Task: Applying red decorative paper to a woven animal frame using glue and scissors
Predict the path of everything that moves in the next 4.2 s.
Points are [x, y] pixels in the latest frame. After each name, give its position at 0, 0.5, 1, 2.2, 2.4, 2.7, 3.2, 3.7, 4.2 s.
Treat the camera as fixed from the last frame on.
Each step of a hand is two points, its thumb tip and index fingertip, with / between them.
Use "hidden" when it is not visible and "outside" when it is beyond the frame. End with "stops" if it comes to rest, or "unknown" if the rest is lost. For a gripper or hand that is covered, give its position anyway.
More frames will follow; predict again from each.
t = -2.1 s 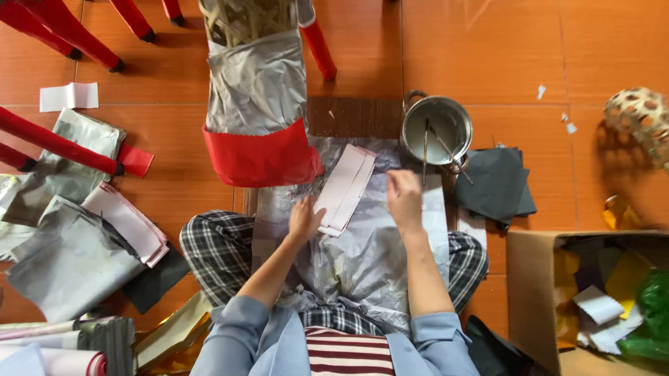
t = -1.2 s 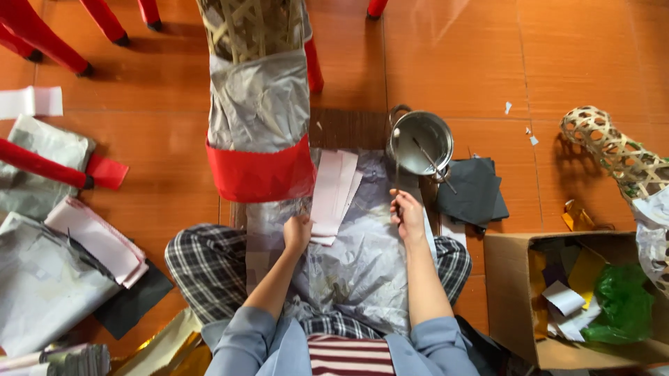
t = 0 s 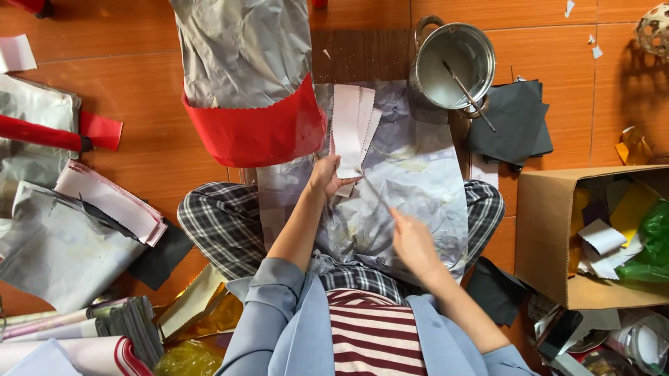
glue brush stick: [379, 196] [363, 142] [379, 134] [462, 88] [464, 109] stops
red paper strip with white back: [347, 133] [350, 160] [355, 147] [354, 161] [369, 166] [353, 185] [245, 141] [244, 97] [261, 92]
left hand: [336, 161]/[333, 151] [347, 182]/[347, 179] [347, 185]/[344, 181] [347, 173]/[348, 169] [348, 164]/[358, 168] [361, 201]/[349, 172] [114, 154]/[138, 150] [109, 66]/[152, 103] [161, 60]/[192, 95]
right hand: [397, 229]/[389, 212] [381, 174]/[378, 156] [393, 172]/[390, 151] [464, 120]/[461, 111] [389, 169]/[380, 149] [359, 188]/[357, 186] [348, 115]/[344, 121] [336, 79]/[334, 130] [333, 86]/[336, 121]

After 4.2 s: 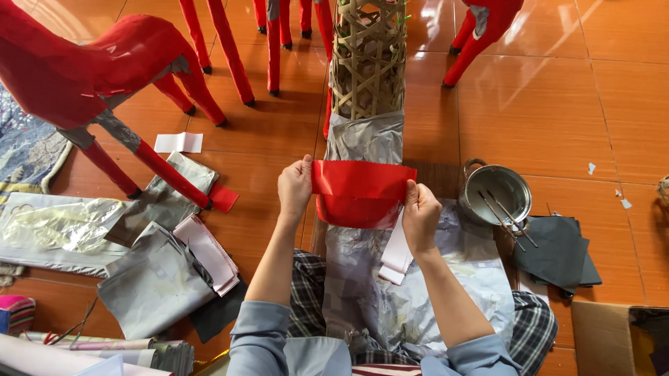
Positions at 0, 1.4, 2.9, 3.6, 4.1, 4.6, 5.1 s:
glue brush stick: [502, 220] [502, 220] [501, 213] [468, 220] [414, 222] [426, 284] [424, 240]
red paper strip with white back: [397, 249] [397, 249] [401, 236] [395, 240] [393, 246] [396, 240] [395, 256]
left hand: [306, 154]/[312, 177] [307, 175]/[314, 158] [396, 263]/[382, 252] [397, 264]/[398, 256] [390, 264]/[389, 260] [388, 256]/[393, 258] [390, 271]/[392, 263]
right hand: [412, 181]/[408, 205] [410, 193]/[413, 166] [509, 241]/[502, 233] [470, 244]/[460, 242] [431, 252]/[421, 236] [445, 326]/[434, 308] [443, 273]/[433, 258]

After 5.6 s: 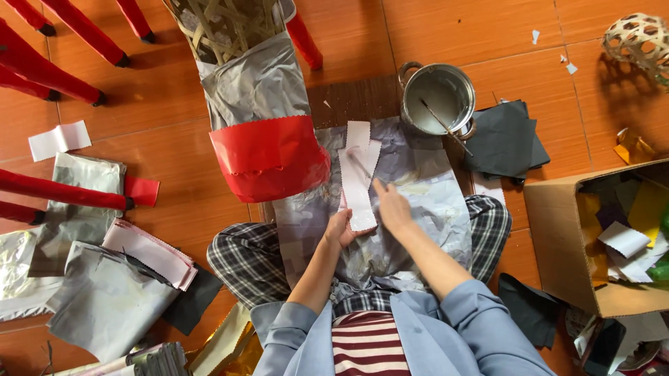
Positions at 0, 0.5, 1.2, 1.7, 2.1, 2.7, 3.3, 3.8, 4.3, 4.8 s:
glue brush stick: [366, 171] [437, 118] [436, 145] stops
red paper strip with white back: [356, 189] [362, 189] [322, 195] [254, 115] [274, 111] [262, 121] [254, 124] [249, 127] [251, 126] [267, 128]
left hand: [353, 210]/[356, 205] [355, 197]/[365, 195] [289, 203]/[289, 198] [170, 101]/[191, 117] [212, 98]/[228, 116] [224, 108]/[241, 126] [204, 139]/[213, 116] [200, 140]/[219, 116] [202, 136]/[222, 116] [196, 133]/[228, 128]
right hand: [385, 199]/[373, 182] [435, 155]/[432, 139] [365, 194]/[360, 190] [324, 86]/[319, 108] [323, 101]/[322, 121] [294, 125]/[287, 112] [297, 130]/[303, 96] [282, 147]/[286, 102] [281, 147]/[287, 100] [323, 116]/[297, 104]

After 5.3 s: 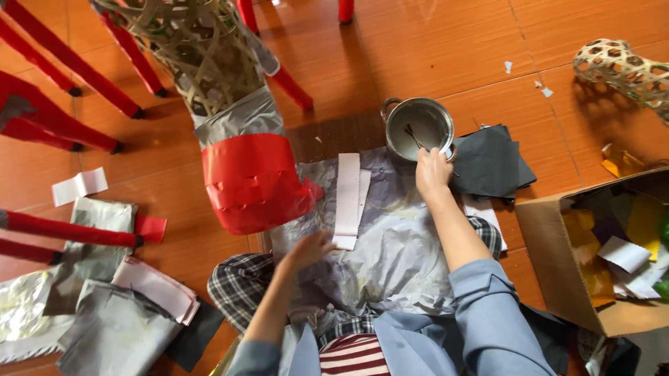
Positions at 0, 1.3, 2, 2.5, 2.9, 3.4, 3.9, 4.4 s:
glue brush stick: [417, 141] [348, 181] [360, 180] [387, 232] [419, 194] [429, 155] stops
red paper strip with white back: [347, 195] [339, 197] [343, 198] [346, 192] [350, 191] [365, 185] [339, 212] [259, 120]
left hand: [335, 244]/[329, 235] [342, 222]/[335, 219] [349, 222]/[345, 216] [348, 206]/[351, 201] [344, 195]/[351, 189] [357, 195]/[361, 190] [292, 266]/[292, 257] [190, 122]/[210, 139]
right hand: [421, 161]/[423, 154] [370, 199]/[359, 188] [381, 212]/[371, 194] [406, 264]/[398, 252] [437, 227]/[431, 216] [381, 202]/[380, 201] [380, 156]/[368, 163] [300, 101]/[299, 111]

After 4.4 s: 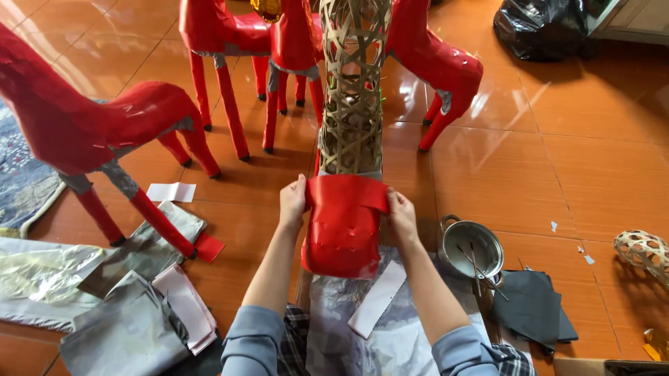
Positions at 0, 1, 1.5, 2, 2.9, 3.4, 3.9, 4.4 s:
glue brush stick: [476, 269] [476, 269] [476, 269] [476, 269] [473, 258] [457, 273] [446, 287] [398, 281]
left hand: [302, 175]/[309, 192] [308, 190]/[313, 180] [310, 195]/[318, 188] [299, 186]/[310, 181] [299, 305]/[298, 304] [375, 330]/[356, 304] [382, 322]/[380, 320] [378, 324]/[376, 318]
right hand: [387, 189]/[382, 196] [385, 204]/[385, 187] [378, 206]/[377, 193] [382, 207]/[379, 189] [457, 279]/[465, 273] [451, 303]/[457, 289] [452, 310]/[443, 301] [412, 312]/[405, 298]

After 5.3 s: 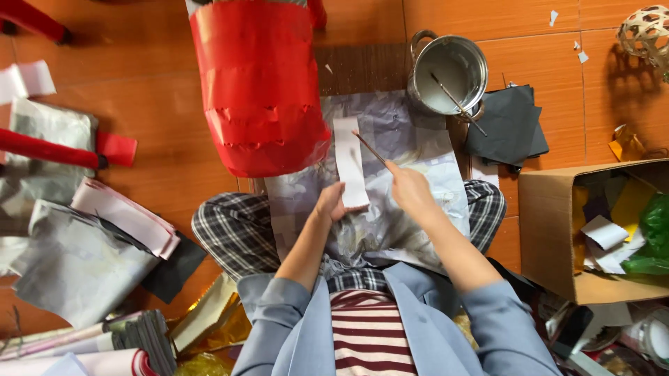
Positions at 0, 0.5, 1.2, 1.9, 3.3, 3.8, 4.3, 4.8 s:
glue brush stick: [372, 151] [375, 145] [455, 92] [459, 108] stops
red paper strip with white back: [350, 163] [353, 164] [357, 161] [361, 163] [260, 10] outside outside outside
left hand: [347, 181]/[352, 184] [348, 182]/[356, 183] [351, 173]/[362, 175] [327, 163]/[333, 150] [200, 4]/[204, 2] [160, 14]/outside [163, 1]/outside [186, 93]/[186, 79]
right hand: [397, 181]/[387, 164] [393, 175]/[384, 159] [455, 130]/[450, 118] [370, 172]/[368, 166] outside outside [312, 10]/outside [366, 70]/[350, 60]

